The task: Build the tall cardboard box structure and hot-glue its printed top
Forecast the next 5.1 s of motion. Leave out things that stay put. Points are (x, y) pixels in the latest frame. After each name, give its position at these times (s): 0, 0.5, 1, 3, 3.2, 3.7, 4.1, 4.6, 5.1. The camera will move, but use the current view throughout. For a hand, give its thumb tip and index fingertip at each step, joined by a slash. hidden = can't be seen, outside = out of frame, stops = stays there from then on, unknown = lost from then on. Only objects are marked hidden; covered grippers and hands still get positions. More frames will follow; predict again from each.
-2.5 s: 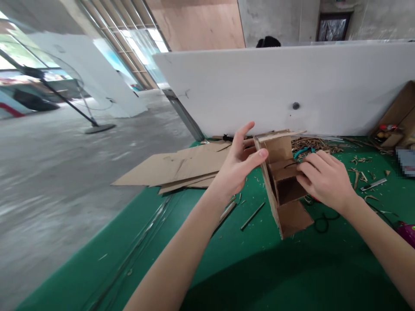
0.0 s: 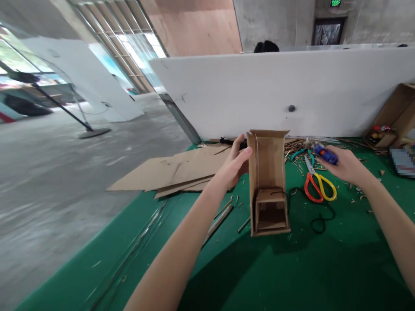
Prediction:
tall cardboard box structure: (268, 181) (268, 211) (270, 211) (281, 211) (286, 220) (290, 224) (272, 148) (286, 162) (286, 166)
blue hot glue gun: (324, 153) (318, 145) (310, 154) (320, 152) (331, 147) (332, 143) (346, 137) (324, 143) (322, 144)
right hand: (319, 161)/(321, 159) (304, 162)/(309, 151) (308, 165)/(307, 158) (305, 162)/(307, 155) (304, 156)/(306, 154) (303, 156)/(306, 147) (318, 145)/(320, 143) (300, 156)/(307, 149) (299, 159)/(305, 151)

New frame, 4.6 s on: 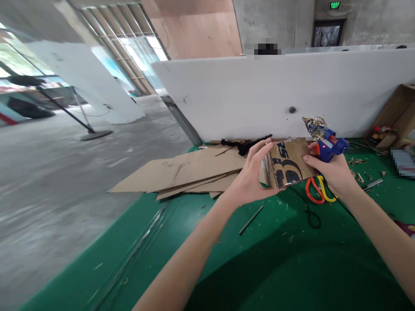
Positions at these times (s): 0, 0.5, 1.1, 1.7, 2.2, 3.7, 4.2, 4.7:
tall cardboard box structure: (289, 162) (289, 167) (289, 166) (285, 165) (271, 152) (269, 157) stops
blue hot glue gun: (326, 143) (325, 144) (323, 146) (319, 148) (321, 183) (300, 202) (302, 200) (303, 199)
left hand: (283, 187)/(273, 144) (279, 188)/(286, 148) (284, 192)/(282, 140) (282, 187)/(278, 136) (267, 170)/(264, 139) (269, 177)/(287, 160) stops
right hand: (302, 156)/(309, 150) (301, 159)/(307, 151) (301, 162)/(305, 153) (299, 159)/(303, 152) (301, 184)/(307, 187) (291, 208)/(298, 210) (292, 206)/(304, 209) (293, 205)/(302, 207)

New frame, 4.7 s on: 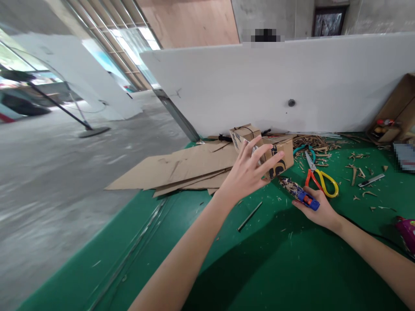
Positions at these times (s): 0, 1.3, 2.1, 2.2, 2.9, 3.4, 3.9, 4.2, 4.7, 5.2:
tall cardboard box structure: (267, 154) (267, 154) (266, 153) (266, 153) (266, 153) (266, 152) (266, 153) (266, 153) (264, 143) (255, 143)
blue hot glue gun: (302, 196) (307, 191) (309, 188) (310, 187) (311, 186) (312, 186) (313, 186) (313, 185) stops
left hand: (269, 173)/(283, 154) (267, 172)/(282, 153) (267, 172)/(279, 150) (267, 172)/(279, 150) (266, 171)/(279, 150) (267, 172)/(279, 150) (266, 173)/(278, 151) (266, 172)/(278, 149) (268, 167)/(243, 121) (257, 158)/(218, 112)
right hand: (291, 202)/(301, 204) (295, 197)/(298, 195) (296, 193)/(303, 197) (297, 192)/(303, 196) (298, 191)/(304, 197) (298, 190)/(304, 196) (299, 190)/(306, 197) (299, 190)/(307, 198) (302, 185)/(304, 186) (302, 185)/(303, 186)

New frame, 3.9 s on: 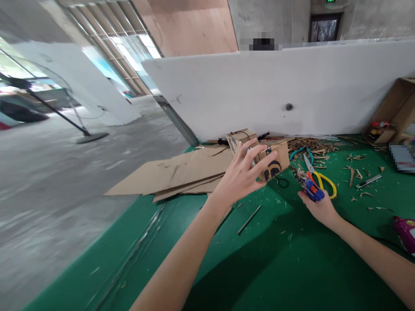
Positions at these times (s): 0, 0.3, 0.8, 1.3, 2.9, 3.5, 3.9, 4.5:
tall cardboard box structure: (265, 156) (264, 156) (262, 147) (254, 147) (249, 151) stops
blue hot glue gun: (311, 187) (311, 186) (315, 185) (314, 185) (313, 181) (301, 184) (302, 184) (301, 180)
left hand: (265, 176)/(276, 154) (265, 175)/(275, 152) (266, 170)/(242, 127) (256, 161)/(217, 118) (313, 206)/(309, 183) (308, 202)/(305, 186) (308, 201)/(305, 186) (306, 198)/(300, 182)
right hand: (297, 192)/(305, 199) (297, 192)/(306, 199) (300, 187)/(302, 188) (300, 187)/(302, 188) (302, 184)/(300, 180) (328, 138)/(328, 136) (326, 140)/(325, 140) (330, 139)/(332, 138)

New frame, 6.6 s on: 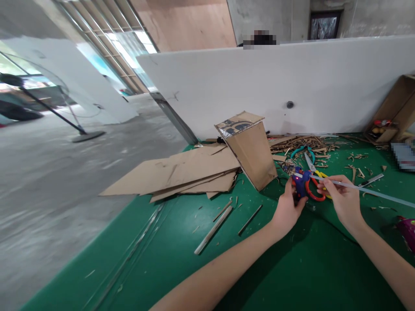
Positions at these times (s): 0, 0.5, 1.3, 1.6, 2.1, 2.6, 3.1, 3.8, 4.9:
tall cardboard box structure: (250, 150) (250, 150) (250, 150) (250, 150) (250, 150) (250, 150) (262, 142) (288, 160) (286, 159)
blue hot glue gun: (300, 180) (299, 181) (301, 184) (302, 183) (309, 183) (326, 172) (333, 126) (330, 127) (325, 129)
long translucent glue stick: (363, 190) (363, 187) (365, 196) (364, 192) (366, 206) (384, 200) (398, 162) (395, 158) (390, 160)
left hand: (305, 197)/(295, 176) (305, 199)/(293, 179) (305, 201)/(294, 179) (306, 201)/(294, 180) (310, 205)/(302, 181) (258, 156)/(231, 136) (260, 168)/(223, 112) (275, 180)/(264, 127) (279, 180)/(262, 128)
right hand: (324, 179)/(325, 181) (323, 180)/(323, 178) (318, 182)/(319, 181) (319, 181)/(320, 183) (306, 195)/(304, 186) (317, 174)/(314, 179) (317, 132)/(319, 134) (308, 142)/(312, 137) (303, 148)/(308, 140)

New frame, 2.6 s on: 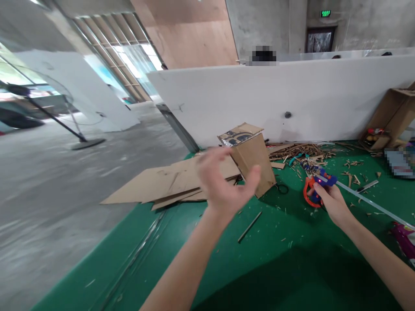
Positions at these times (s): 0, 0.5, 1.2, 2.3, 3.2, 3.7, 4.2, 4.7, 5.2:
tall cardboard box structure: (250, 158) (261, 152) (285, 169) (284, 167) (285, 167) (285, 167) stops
blue hot glue gun: (321, 180) (324, 138) (321, 140) (317, 142) (318, 142) (317, 142) (316, 144) stops
long translucent glue stick: (374, 206) (381, 171) (378, 168) (373, 170) (374, 169) (373, 171) (372, 170) stops
left hand: (257, 167)/(234, 151) (259, 177)/(227, 128) (273, 188)/(262, 141) (277, 188)/(261, 141) (278, 187)/(282, 164) (280, 191)/(278, 161) (282, 198)/(278, 150) (281, 194)/(284, 158) (280, 192)/(286, 173)
right hand: (312, 182)/(310, 186) (310, 144)/(313, 145) (302, 153)/(307, 147) (298, 159)/(303, 151) (298, 159)/(304, 153) (298, 160)/(303, 153) (297, 162)/(302, 153) stops

